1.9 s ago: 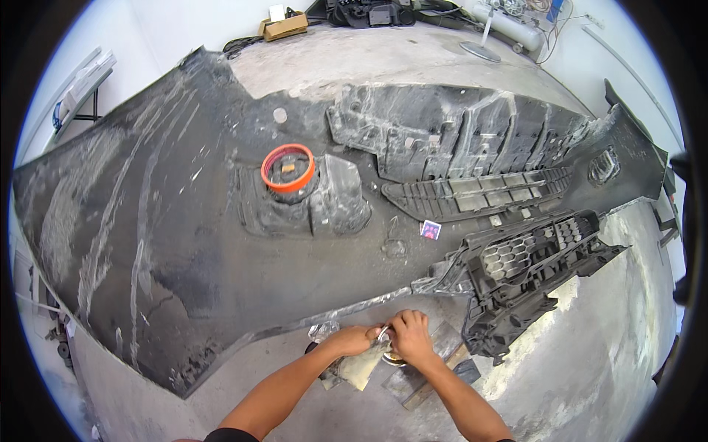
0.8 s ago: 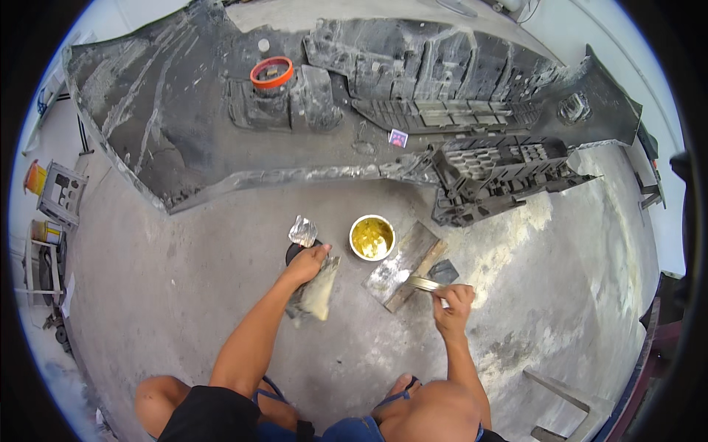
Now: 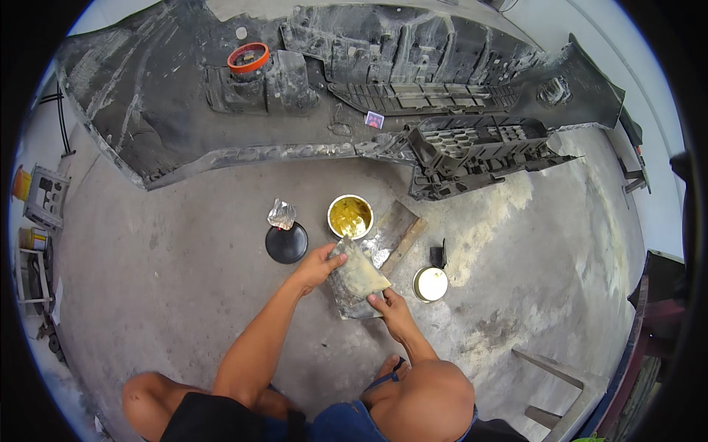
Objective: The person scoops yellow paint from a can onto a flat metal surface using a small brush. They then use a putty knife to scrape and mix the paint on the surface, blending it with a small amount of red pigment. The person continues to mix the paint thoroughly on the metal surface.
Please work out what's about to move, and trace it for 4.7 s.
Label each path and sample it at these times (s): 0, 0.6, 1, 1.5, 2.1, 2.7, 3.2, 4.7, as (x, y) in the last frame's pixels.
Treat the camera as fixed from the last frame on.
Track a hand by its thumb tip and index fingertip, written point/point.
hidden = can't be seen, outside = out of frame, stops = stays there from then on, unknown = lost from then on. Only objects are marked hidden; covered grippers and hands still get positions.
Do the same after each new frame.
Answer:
rectangular metal scraper blade: hidden (403, 280) (454, 277) (483, 284) (480, 280) (473, 249) (443, 253) (466, 291)
putty-stained metal scraper blade: (356, 278) (373, 258) (419, 295) (453, 302) (467, 328) (464, 283) (448, 279) (458, 332)
left hand: (346, 257)/(346, 254) (361, 261)/(371, 247) (409, 313)/(435, 285) (456, 323)/(479, 318) (446, 338)/(476, 311) (464, 276)/(468, 240) (449, 284)/(453, 244) (454, 343)/(469, 313)
right hand: (369, 299)/(368, 290) (401, 296)/(403, 276) (447, 282)/(436, 291) (507, 293)/(478, 268) (518, 287)/(482, 258) (471, 264)/(455, 259) (481, 286)/(452, 259) (481, 285)/(463, 267)

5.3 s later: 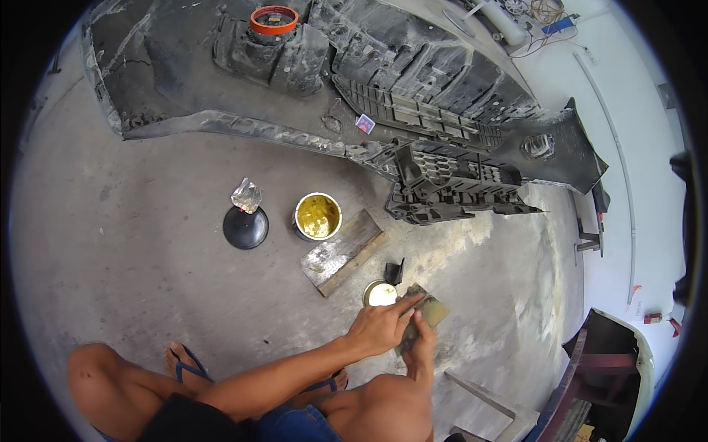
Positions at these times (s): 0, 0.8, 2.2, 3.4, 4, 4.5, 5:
rectangular metal scraper blade: (426, 309) hidden (369, 310) (436, 314) (400, 320) (410, 295) (321, 310)
putty-stained metal scraper blade: (407, 336) (353, 297) (346, 300) (383, 336) (366, 332) (333, 301) (267, 347)
wide wooden-handled putty knife: (343, 252) (343, 252) (343, 252) (343, 252) (343, 252) (344, 248) (295, 299)
left hand: (411, 317)/(418, 292) (353, 278)/(358, 292) (350, 279)/(366, 261) (397, 308)/(390, 315) (366, 304)/(361, 304) (345, 278)/(339, 267) (291, 339)/(303, 317)
right hand: (422, 308)/(413, 299) (394, 331)/(399, 305) (379, 305)/(364, 306) (434, 320)/(425, 324) (417, 328)/(417, 320) (403, 302)/(413, 291) (333, 332)/(328, 303)

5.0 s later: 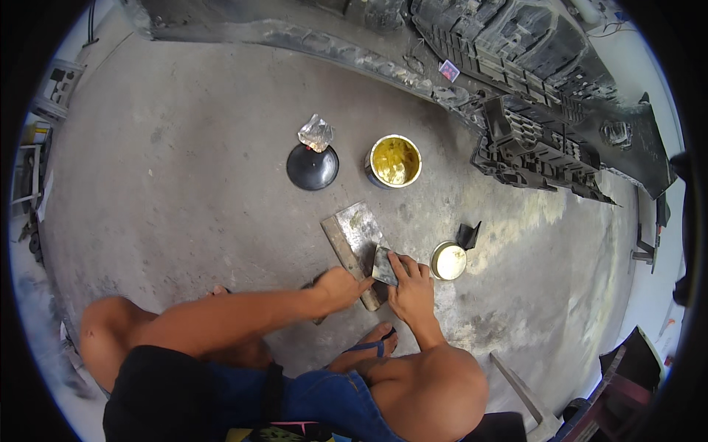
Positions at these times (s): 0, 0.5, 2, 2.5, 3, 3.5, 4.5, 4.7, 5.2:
round gold can lid: (448, 261) (448, 261) (448, 261) (448, 261) (448, 261) (448, 261) (494, 262) stops
rectangular metal scraper blade: (384, 265) (374, 277) (386, 290) (385, 284) (386, 269) (385, 258) (479, 274) (458, 292) (471, 270)
putty-stained metal scraper blade: (319, 298) (319, 296) (315, 285) (317, 287) (321, 283) (325, 307) (320, 293) (322, 288) (341, 292)
wide wooden-handled putty knife: (358, 250) (361, 248) (362, 251) (362, 250) (361, 248) (356, 264) (367, 266) (374, 265) (411, 265)
left hand: (346, 292)/(363, 270) (349, 303)/(349, 295) (350, 279)/(365, 261) (350, 281)/(363, 262) (353, 281)/(364, 261) (357, 302)/(356, 288) (358, 292)/(361, 280) (364, 293)/(363, 279) (382, 269)/(377, 257)
right hand: (392, 291)/(394, 258) (370, 292)/(388, 263) (393, 309)/(402, 282) (387, 303)/(402, 276) (382, 289)/(402, 264) (366, 280)/(394, 257) (468, 279)/(472, 272) (455, 299)/(456, 295) (458, 283)/(462, 281)

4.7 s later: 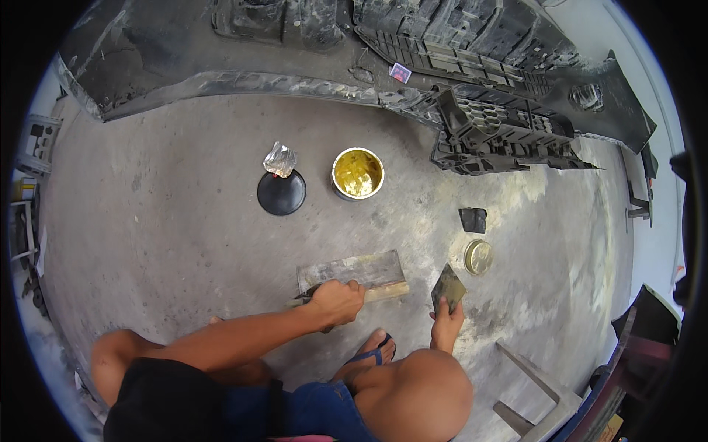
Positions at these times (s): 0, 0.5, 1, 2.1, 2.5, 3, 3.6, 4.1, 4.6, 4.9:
can of yellow putty: (357, 173) (357, 173) (357, 173) (357, 173) (357, 173) (357, 173) (357, 174) (359, 183) (326, 184) (295, 177)
rectangular metal scraper blade: (448, 288) (452, 266) (445, 272) (382, 296) (377, 272) (371, 263) (405, 285) (389, 200) (420, 211) (411, 254)
putty-stained metal scraper blade: (311, 306) (330, 308) (319, 298) (315, 254) (326, 299) (260, 244) (248, 225) stops
wide wooden-handled putty knife: (353, 277) (385, 271) (368, 263) (348, 264) stops
left hand: (352, 305)/(349, 292) (363, 280)/(358, 268) (351, 264)/(348, 253) (335, 214)/(336, 236) (362, 253)/(356, 254) (256, 190)/(251, 202) (338, 156)/(329, 148) (332, 165)/(339, 172) (292, 174)/(329, 168) (260, 175)/(296, 159)
right hand: (445, 296)/(447, 292) (441, 280)/(446, 278) (435, 280)/(440, 276) (386, 310)/(391, 295) (386, 275)/(348, 267) (385, 272)/(380, 264) (407, 301)/(402, 288) (409, 206)/(392, 192) (443, 222)/(425, 198) (417, 262)/(418, 249)

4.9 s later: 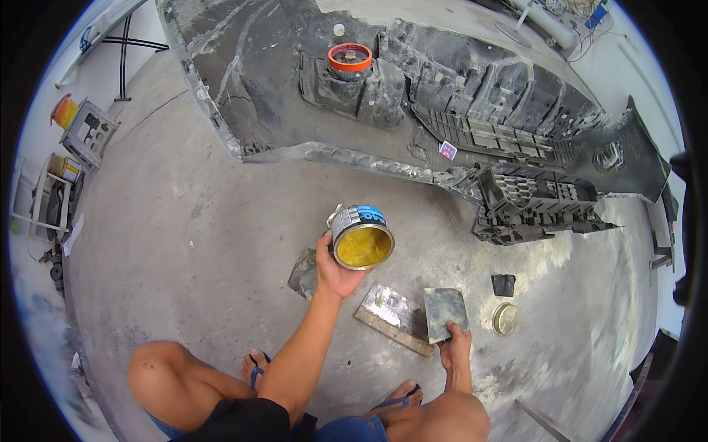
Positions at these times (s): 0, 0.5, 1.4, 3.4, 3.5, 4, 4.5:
can of yellow putty: (362, 238) (308, 220) (374, 232) (354, 229) (361, 225) (406, 247) (410, 261)
rectangular metal scraper blade: (446, 314) (418, 287) (438, 302) (377, 256) stops
small pink and purple card: (448, 150) (448, 150) (448, 150) (446, 123) (450, 172) (417, 251) (408, 261)
left hand: (326, 231)/(359, 222) (272, 219)/(311, 204) (331, 217)/(365, 212) (315, 233)/(353, 223) (320, 226)/(358, 215) (363, 230)/(394, 226) (372, 242)/(397, 240)
right hand: (451, 321)/(453, 310) (425, 290)/(429, 283) (441, 319)/(437, 305) (448, 137)/(455, 136) (449, 181)/(456, 174) (427, 261)/(421, 244) (423, 268)/(419, 262)

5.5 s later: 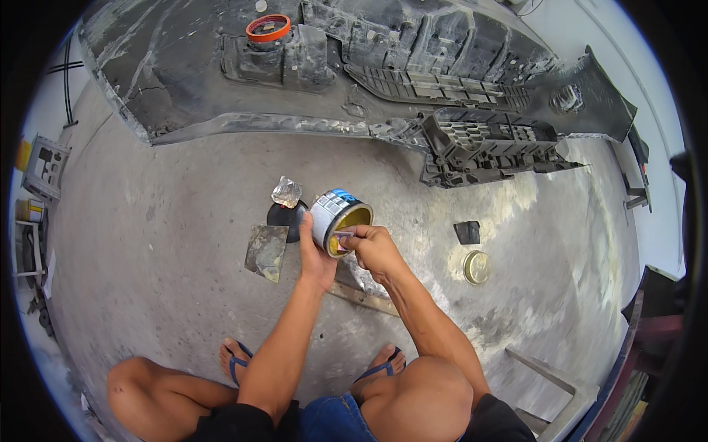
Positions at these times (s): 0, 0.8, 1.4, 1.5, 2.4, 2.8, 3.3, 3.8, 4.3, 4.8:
can of yellow putty: (341, 222) (349, 214) (352, 242) (349, 244) (346, 241) (342, 237) (347, 236) (357, 242) (369, 231) (357, 240)
small pink and purple card: (344, 239) (382, 240) (386, 276) (379, 275) (370, 274) (372, 251) (367, 241) (359, 246) (376, 249) (355, 266)
left hand: (301, 213)/(330, 208) (306, 209)/(338, 198) (332, 237)/(331, 223) (331, 239)/(328, 224) (320, 235)/(326, 229) (305, 228)/(336, 224) (310, 222)/(344, 223) (326, 224)/(351, 234) (349, 212)/(357, 224) (323, 219)/(353, 224)
right hand: (344, 240)/(337, 235) (384, 244)/(378, 237) (388, 279)/(386, 272) (382, 278)/(380, 270) (381, 283)/(375, 272) (381, 260)/(378, 250) (375, 254)/(371, 241) (377, 253)/(369, 242) (381, 251)/(380, 250) (358, 263)/(351, 269)

